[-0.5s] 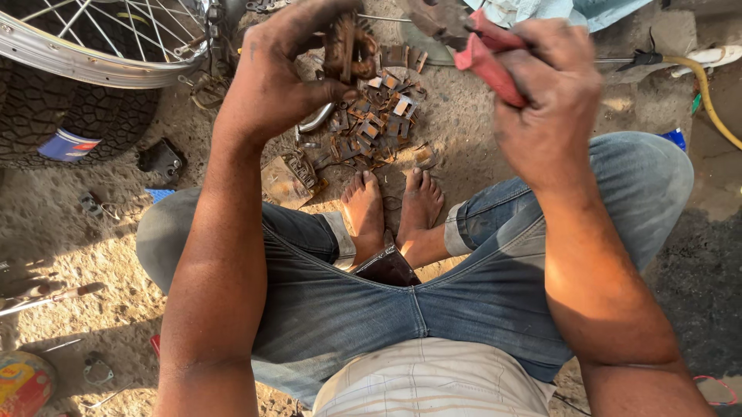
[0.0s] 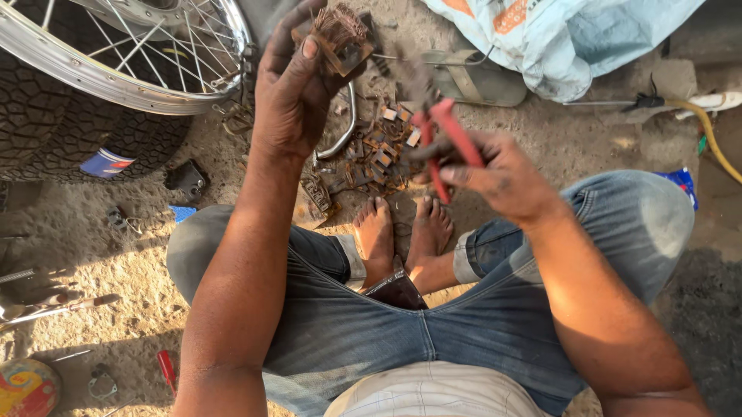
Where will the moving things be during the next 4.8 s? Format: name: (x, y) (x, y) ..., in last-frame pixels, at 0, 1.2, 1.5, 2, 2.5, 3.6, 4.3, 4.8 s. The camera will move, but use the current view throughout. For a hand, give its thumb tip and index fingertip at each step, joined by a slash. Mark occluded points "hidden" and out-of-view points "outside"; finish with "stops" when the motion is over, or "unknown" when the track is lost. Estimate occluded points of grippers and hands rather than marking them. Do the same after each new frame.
rusty transformer core with copper windings: (341, 38) (273, 55) (316, 62) (315, 76) (319, 84) (374, 68) (363, 63) (368, 63)
red-handled pliers: (438, 122) (410, 163) (428, 116) (429, 124) (422, 134) (469, 87) (438, 114) (477, 101)
left hand: (313, 47)/(314, 2) (215, 23)/(274, 22) (261, 29)/(328, 41) (268, 26)/(340, 40) (286, 34)/(349, 52) (354, 57)/(375, 37) (343, 53)/(362, 32) (339, 52)/(360, 38)
right hand: (445, 172)/(424, 146) (433, 202)/(426, 172) (447, 167)/(448, 133) (448, 164)/(443, 119) (435, 174)/(437, 144) (461, 133)/(478, 111) (454, 150)/(463, 128) (445, 147)/(451, 134)

